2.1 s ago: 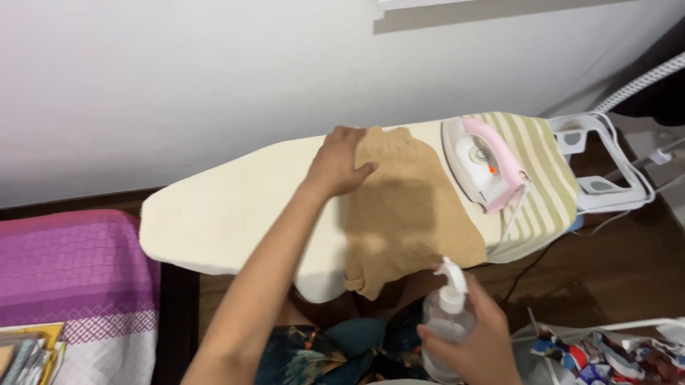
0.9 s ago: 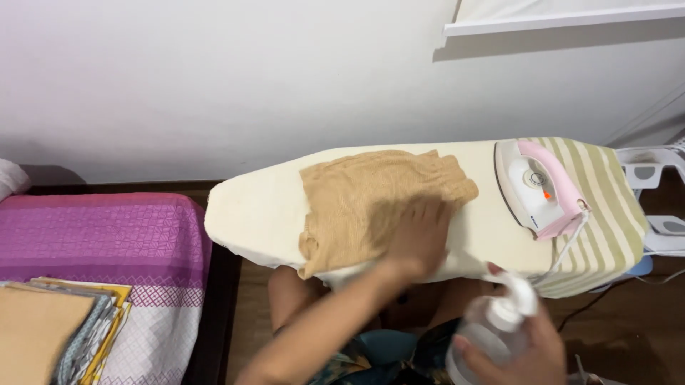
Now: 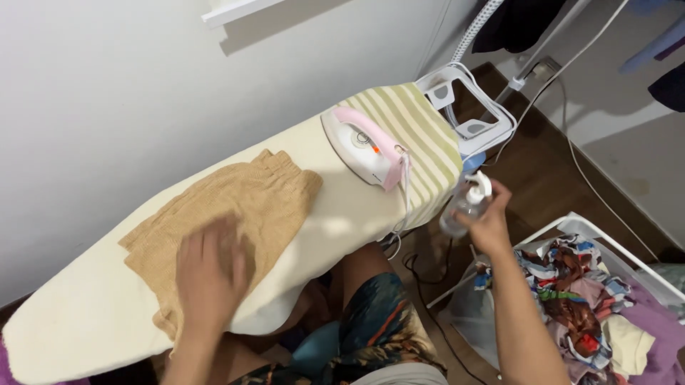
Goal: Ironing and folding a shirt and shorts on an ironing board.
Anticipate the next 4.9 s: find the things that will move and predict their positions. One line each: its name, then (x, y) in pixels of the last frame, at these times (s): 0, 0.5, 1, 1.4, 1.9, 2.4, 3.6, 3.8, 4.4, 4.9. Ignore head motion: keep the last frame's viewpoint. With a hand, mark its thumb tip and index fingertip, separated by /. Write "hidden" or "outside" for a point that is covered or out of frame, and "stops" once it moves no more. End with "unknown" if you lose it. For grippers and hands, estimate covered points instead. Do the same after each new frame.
tan knit shorts: (227, 230) (233, 237) (219, 260) (234, 256) (231, 258) (230, 251) (66, 169) (82, 184) (98, 179) (238, 262)
left hand: (239, 247)/(227, 226) (270, 185)/(252, 164) (303, 307)/(296, 295) (290, 227)/(288, 230) (282, 228)/(279, 223) (269, 222)/(261, 203) outside outside outside (146, 331)/(133, 309)
right hand: (450, 214)/(485, 184) (460, 190)/(497, 160) (350, 219)/(344, 209) (301, 228)/(303, 212) (285, 226)/(281, 208) (289, 232)/(279, 208) outside outside outside (92, 174)/(81, 158)

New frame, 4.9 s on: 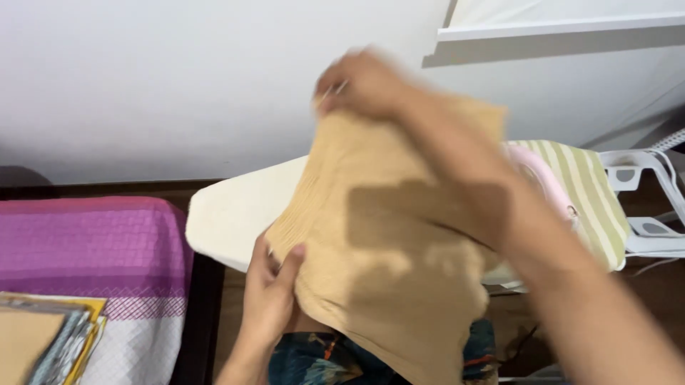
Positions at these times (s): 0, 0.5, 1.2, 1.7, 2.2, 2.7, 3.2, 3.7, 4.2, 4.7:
tan knit shorts: (385, 235) (374, 223) (383, 213) (384, 223) (386, 219) (376, 219) (362, 223) (363, 217) (362, 209) (357, 216)
pink and white iron: (541, 184) (541, 184) (541, 184) (541, 184) (541, 184) (531, 187) (420, 184) (399, 191) (391, 222) (366, 186)
left hand: (301, 246)/(291, 223) (289, 274)/(266, 264) (334, 212)/(332, 201) (428, 143)/(427, 143) (425, 132)/(423, 122) (347, 153)/(329, 148) (323, 155)/(313, 160) (321, 159)/(305, 163) (319, 166)/(307, 163) (308, 151)/(300, 153)
right hand: (322, 110)/(320, 94) (449, 262)/(481, 249) (462, 246)/(470, 227) (463, 254)/(470, 257) (478, 251)/(484, 250) (524, 189)/(566, 169) (408, 183)/(429, 169) (384, 194)/(404, 177) (383, 226)/(410, 217) (349, 184)/(375, 183)

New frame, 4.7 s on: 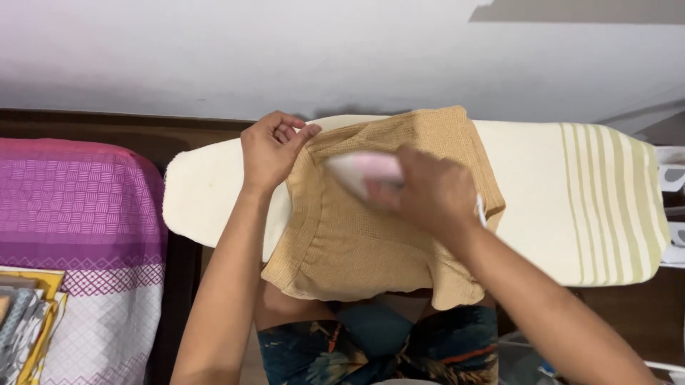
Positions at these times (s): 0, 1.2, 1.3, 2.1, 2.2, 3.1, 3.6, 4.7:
tan knit shorts: (375, 214) (404, 224) (399, 224) (466, 70) (481, 39) (416, 213) (419, 224) (415, 215)
pink and white iron: (391, 182) (607, 193) stops
left hand: (316, 129)/(304, 130) (299, 281)/(265, 276) (296, 288)/(258, 275) outside outside (349, 282)/(355, 257) (333, 296)/(353, 275) (487, 124)/(483, 118)
right hand: (370, 177)/(401, 177) (459, 316)/(468, 308) (410, 315)/(414, 300) outside/(681, 38) unknown

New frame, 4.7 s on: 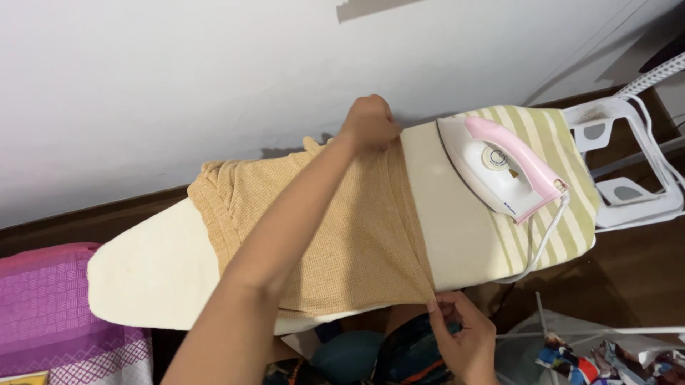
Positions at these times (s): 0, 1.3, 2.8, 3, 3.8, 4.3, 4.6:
tan knit shorts: (326, 230) (314, 215) (302, 229) stops
pink and white iron: (501, 166) (501, 166) (409, 180) (400, 181) (352, 272) (353, 237) (394, 171)
left hand: (390, 125)/(385, 120) (407, 259)/(371, 202) (250, 290)/(241, 296) (250, 291)/(240, 296) (246, 291)/(240, 296) (246, 291)/(238, 297) (245, 292)/(235, 299)
right hand: (433, 303)/(437, 299) (450, 273)/(467, 268) (385, 165)/(425, 160) (386, 156)/(425, 151) (334, 272)/(362, 247) (343, 232)/(371, 214) (374, 168)/(402, 151)

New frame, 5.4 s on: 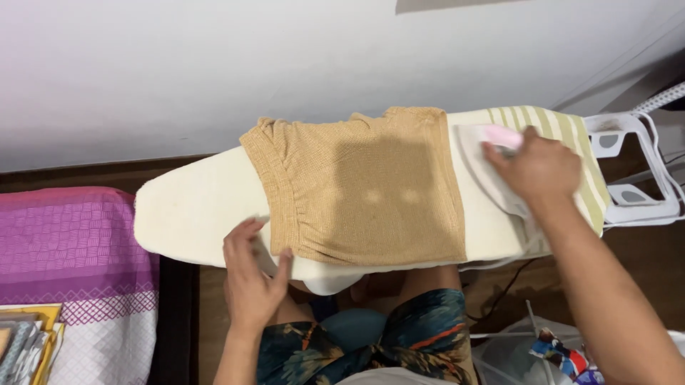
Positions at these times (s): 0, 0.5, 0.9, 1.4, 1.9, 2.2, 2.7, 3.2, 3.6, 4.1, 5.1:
tan knit shorts: (359, 189) (361, 190) (364, 152) (402, 114) (355, 211) (349, 204) (342, 208) (342, 208) (342, 208) (342, 208) (353, 215)
pink and white iron: (503, 166) (544, 174) (544, 174) (544, 174) (544, 174) (544, 174) (406, 199) (356, 212) (375, 137) (385, 166) (532, 182)
left hand: (285, 249)/(267, 230) (293, 246)/(301, 228) (253, 154)/(248, 137) outside (270, 135)/(263, 135) (264, 150)/(247, 163) (274, 186)/(262, 198) (266, 188)/(261, 201) (264, 190)/(260, 204) (262, 190)/(257, 204) (256, 274)/(248, 236)
right hand: (478, 151)/(523, 156) (397, 287)/(402, 241) (493, 187)/(487, 175) outside (434, 103)/(438, 99) (500, 130)/(541, 107) (399, 193)/(426, 171) (342, 217)/(369, 197) (354, 129)/(392, 119) (372, 164)/(395, 150) (428, 305)/(434, 288)

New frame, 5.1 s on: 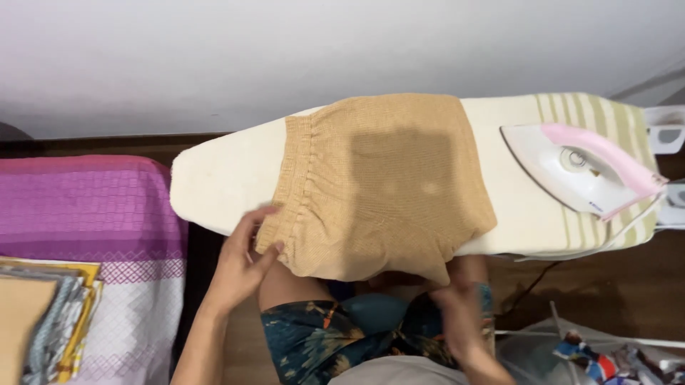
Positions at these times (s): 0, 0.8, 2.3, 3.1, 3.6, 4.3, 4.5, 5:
tan knit shorts: (375, 190) (402, 189) outside (360, 36) (355, 164) (347, 178) stops
pink and white iron: (580, 168) (580, 168) (580, 168) (580, 168) (580, 168) (580, 168) (580, 168) (549, 159)
left hand: (278, 245)/(271, 208) (257, 170)/(256, 153) outside (248, 10)/(239, 0) (249, 211)/(247, 205) (350, 202)/(369, 175) (370, 204)/(349, 153) (268, 136)/(243, 148)
right hand: (447, 286)/(453, 270) (517, 263)/(541, 204) unknown

